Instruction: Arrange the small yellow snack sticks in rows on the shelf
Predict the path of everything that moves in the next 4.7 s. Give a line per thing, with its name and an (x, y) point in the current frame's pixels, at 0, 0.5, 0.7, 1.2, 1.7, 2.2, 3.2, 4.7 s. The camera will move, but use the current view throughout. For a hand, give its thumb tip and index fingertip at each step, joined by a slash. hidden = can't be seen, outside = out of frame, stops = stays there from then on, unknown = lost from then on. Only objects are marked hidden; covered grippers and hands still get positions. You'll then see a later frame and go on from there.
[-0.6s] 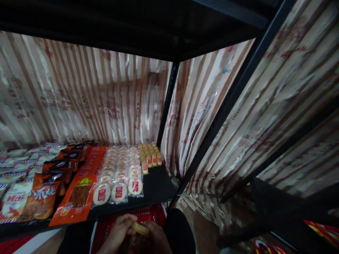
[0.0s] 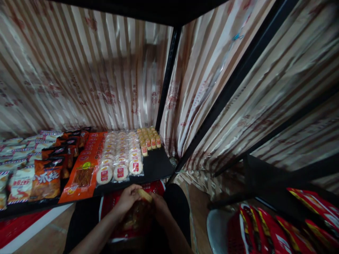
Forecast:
small yellow snack stick with red label: (145, 195) (148, 184) (149, 183) (147, 181) (149, 181) (148, 183) (147, 182) (155, 157)
left hand: (143, 194)/(142, 191) (146, 178)/(145, 177) (147, 176)/(146, 176) (146, 173)/(144, 177) (147, 172)/(146, 175) (146, 178)/(145, 176) (145, 180)/(145, 175) (154, 163)/(155, 158)

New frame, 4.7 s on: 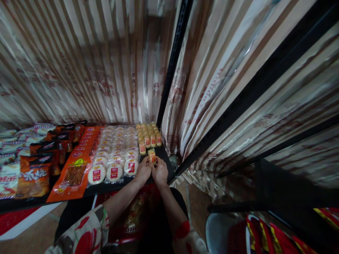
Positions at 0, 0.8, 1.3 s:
small yellow snack stick with red label: (153, 157) (151, 147) (149, 143)
left hand: (151, 163)/(152, 157) (151, 155)/(148, 151) (150, 155)/(149, 150)
right hand: (153, 163)/(155, 158) (151, 151)/(153, 147) (150, 150)/(153, 145)

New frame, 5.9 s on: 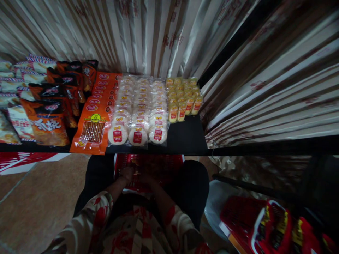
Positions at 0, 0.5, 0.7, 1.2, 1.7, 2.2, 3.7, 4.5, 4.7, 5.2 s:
small yellow snack stick with red label: hidden hidden hidden hidden (147, 174) (154, 176) (174, 160) (183, 153) (185, 150) (190, 143)
left hand: (133, 178)/(133, 176) (132, 172)/(134, 172) (135, 172)/(136, 171) (142, 172)/(142, 166) (143, 176)/(148, 171) (154, 185)/(156, 177) (177, 165)/(174, 160) (185, 161)/(183, 156) (187, 159)/(185, 155) (189, 150)/(190, 147)

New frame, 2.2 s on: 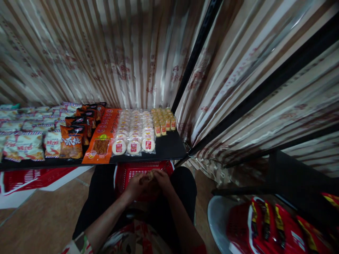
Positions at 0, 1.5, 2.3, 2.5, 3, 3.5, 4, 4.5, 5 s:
small yellow snack stick with red label: (148, 177) (159, 157) (165, 152) (166, 150) (169, 145) (172, 140) (173, 136) (171, 130) (171, 128)
left hand: (148, 183)/(149, 178) (159, 157)/(159, 157) (166, 157)/(165, 155) (168, 156)/(167, 154) (169, 150)/(169, 148) (170, 145)/(171, 142) (170, 141)/(168, 137) (169, 138)/(168, 133) unknown
right hand: (153, 171)/(151, 172) (163, 152)/(163, 149) (169, 152)/(167, 149) (173, 155)/(170, 152) (171, 154)/(171, 148) (171, 146)/(173, 141) (173, 141)/(176, 135) (171, 135)/(174, 129) (170, 133)/(173, 128)

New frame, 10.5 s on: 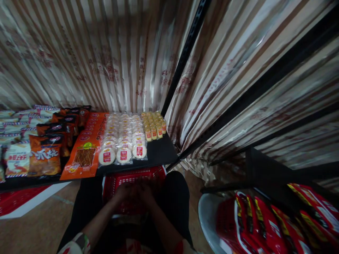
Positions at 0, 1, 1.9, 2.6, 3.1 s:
small yellow snack stick with red label: hidden (149, 175) (154, 169) (156, 165) (157, 162)
left hand: (132, 190)/(132, 191) (145, 178)/(146, 172) (151, 163)/(148, 157) (155, 164)/(156, 156) (156, 161)/(154, 151)
right hand: (139, 187)/(136, 187) (157, 170)/(153, 169) (161, 171)/(158, 168) (161, 170)/(160, 164) (158, 169)/(159, 160)

